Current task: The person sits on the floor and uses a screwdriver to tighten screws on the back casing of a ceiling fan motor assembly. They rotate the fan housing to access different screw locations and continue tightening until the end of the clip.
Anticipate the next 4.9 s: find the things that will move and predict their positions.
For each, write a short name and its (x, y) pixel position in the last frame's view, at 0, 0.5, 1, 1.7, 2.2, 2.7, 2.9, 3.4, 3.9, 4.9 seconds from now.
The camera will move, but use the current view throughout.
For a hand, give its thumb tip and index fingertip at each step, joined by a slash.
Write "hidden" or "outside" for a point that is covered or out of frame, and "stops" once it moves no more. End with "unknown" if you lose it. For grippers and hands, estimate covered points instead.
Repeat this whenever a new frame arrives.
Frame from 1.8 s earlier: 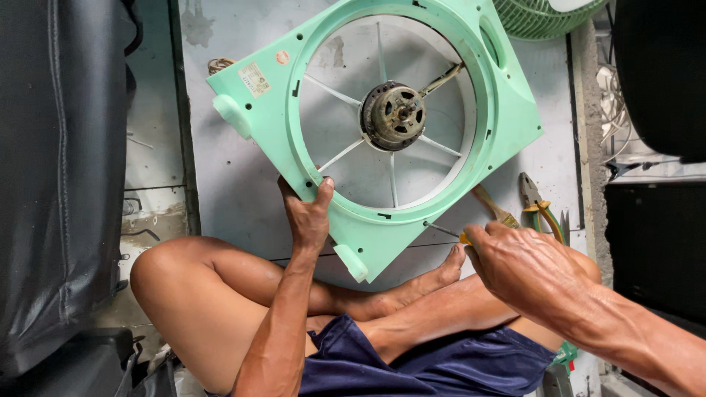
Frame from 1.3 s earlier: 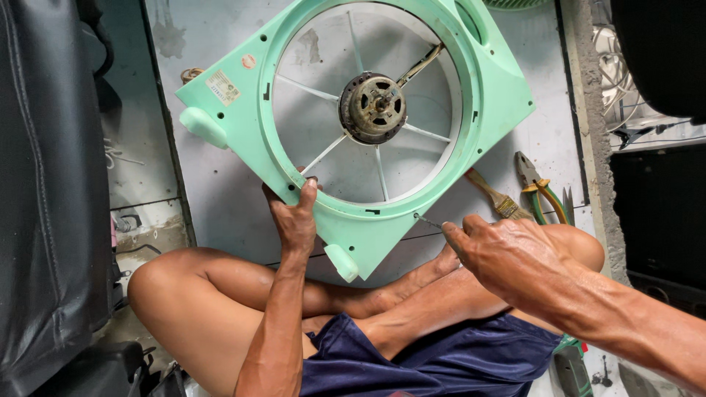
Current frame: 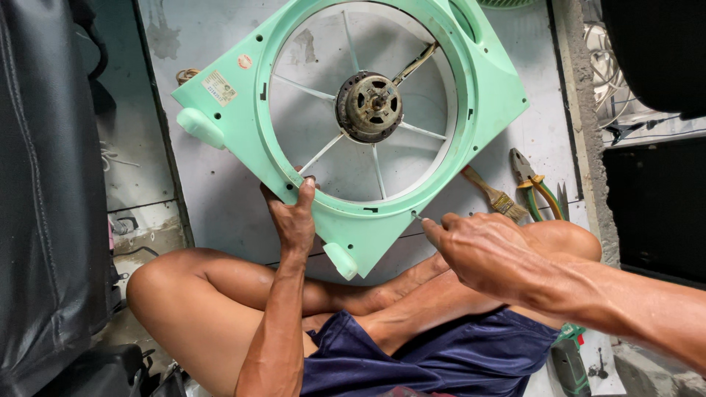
orange-handled screwdriver: (428, 223) (442, 227) (443, 228) (443, 226) (452, 228) (453, 225) (450, 231) (441, 229) (440, 224) (530, 265)
right hand: (460, 251)/(433, 228) (478, 252)/(447, 229) (488, 253)/(448, 228) (475, 240)/(456, 232) (468, 238)/(470, 239) (461, 222)/(452, 229) (468, 237)/(460, 236) (463, 244)/(454, 238) (464, 241)/(453, 228) (547, 286)/(557, 260)

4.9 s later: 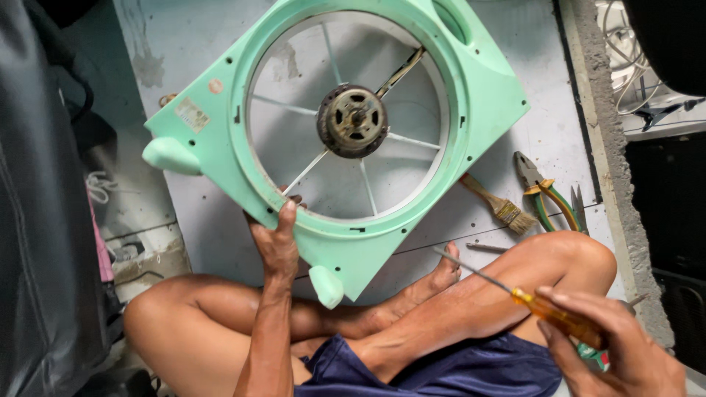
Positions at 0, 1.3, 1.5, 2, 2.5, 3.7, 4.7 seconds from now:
mint green fan housing with motor: (346, 115) (342, 116) (343, 116) (342, 116) (339, 118) (331, 125) (331, 124)
orange-handled screwdriver: (521, 297) (425, 250) (425, 252) (421, 256) (428, 258) (428, 248) (429, 248)
right hand: (542, 321)/(550, 293) (437, 276)/(433, 257) (437, 276)/(434, 258) (428, 277)/(427, 258) (422, 270)/(464, 274) (474, 270)/(442, 248) (471, 270)/(443, 249)

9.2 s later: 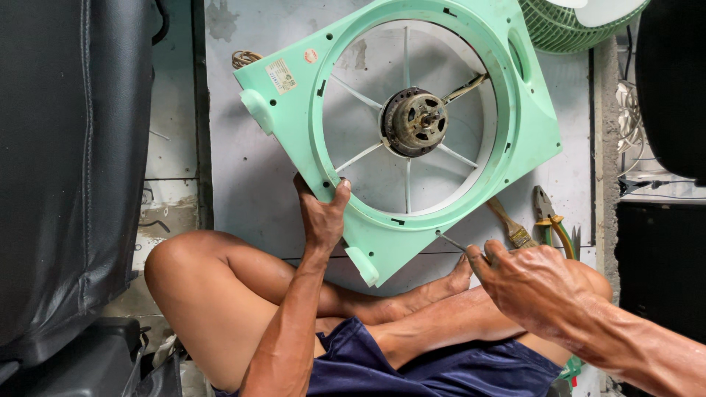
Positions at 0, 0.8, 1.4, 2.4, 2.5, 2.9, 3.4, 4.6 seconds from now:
mint green fan housing with motor: (405, 118) (405, 117) (406, 119) (411, 116) (408, 113) (413, 119) (426, 127) (489, 149)
orange-handled screwdriver: (467, 251) (475, 250) (527, 263) (473, 252) stops
long metal screwdriver bit: hidden hidden (510, 267) hidden hidden hidden hidden (522, 306)
left hand: (344, 183)/(322, 172) (344, 182)/(313, 168) (344, 181)/(322, 171) (352, 160)/(314, 152) (345, 157)/(311, 151) (340, 155)/(317, 160) (330, 189)/(313, 180) (456, 310)/(459, 318)
right hand: (495, 274)/(478, 252) (480, 252)/(469, 250) (556, 278)/(522, 252) (505, 245)/(497, 251) (504, 243)/(499, 252) (492, 244)/(494, 243) (508, 267)/(508, 258) (575, 320)/(562, 313)

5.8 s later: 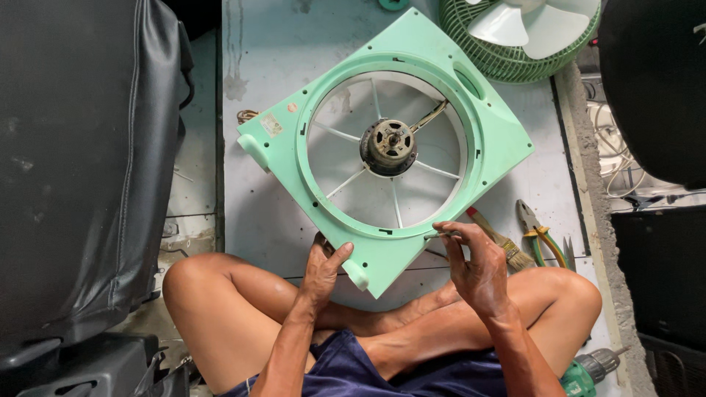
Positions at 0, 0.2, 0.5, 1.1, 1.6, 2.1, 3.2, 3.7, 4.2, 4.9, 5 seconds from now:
mint green fan housing with motor: (386, 149) (385, 151) (384, 150) (381, 151) (385, 150) (381, 150) stops
long metal screwdriver bit: (443, 235) (441, 245) (439, 247) (438, 250) (440, 249) (434, 249) (430, 244) stops
left hand: (353, 240)/(344, 226) (353, 244)/(343, 230) (350, 250)/(341, 239) (350, 248)/(341, 237) (340, 255)/(334, 247) (352, 244)/(343, 236) (344, 254)/(332, 246) stops
right hand: (443, 234)/(442, 228) (441, 243)/(438, 236) (435, 247)/(434, 244) (444, 250)/(439, 249) (440, 250)/(443, 249) (442, 254)/(435, 252) (458, 254)/(463, 265) (462, 263)/(467, 272) (460, 259)/(462, 266) (457, 259)/(461, 268) (461, 255)/(469, 269)

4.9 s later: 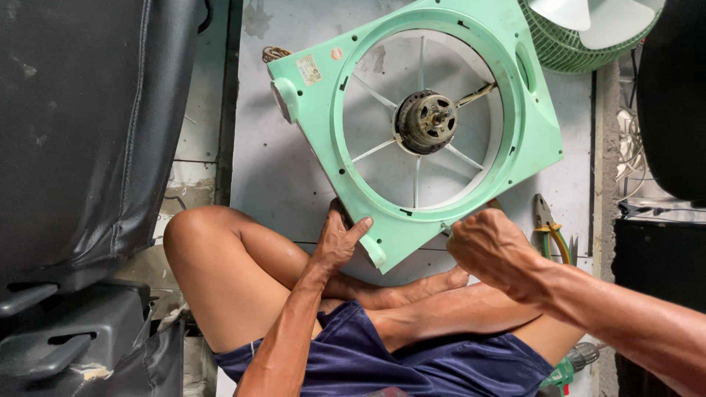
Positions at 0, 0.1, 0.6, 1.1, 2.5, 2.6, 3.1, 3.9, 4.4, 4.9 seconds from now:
mint green fan housing with motor: (420, 120) (423, 119) (423, 118) (427, 118) (437, 119) (438, 115) (431, 115) (430, 115) (416, 115) (422, 119)
long metal screwdriver bit: (448, 229) (452, 228) (453, 227) (530, 239) (495, 237) stops
left hand: (367, 222)/(353, 214) (366, 222)/(351, 215) (366, 221)/(349, 218) (369, 214)/(365, 203) (322, 167)/(351, 167) (319, 155)/(354, 152) (318, 156)/(356, 155) (329, 158)/(360, 169) (319, 149)/(351, 159) (299, 120)/(314, 127)
right hand: (484, 247)/(486, 257) (488, 244)/(495, 259) (483, 249)/(491, 259) (563, 249)/(554, 252) (345, 204)/(368, 165) (343, 201)/(364, 166) (345, 191)/(368, 156) (353, 199)/(366, 161) (560, 183)/(580, 167) (548, 161)/(561, 155)

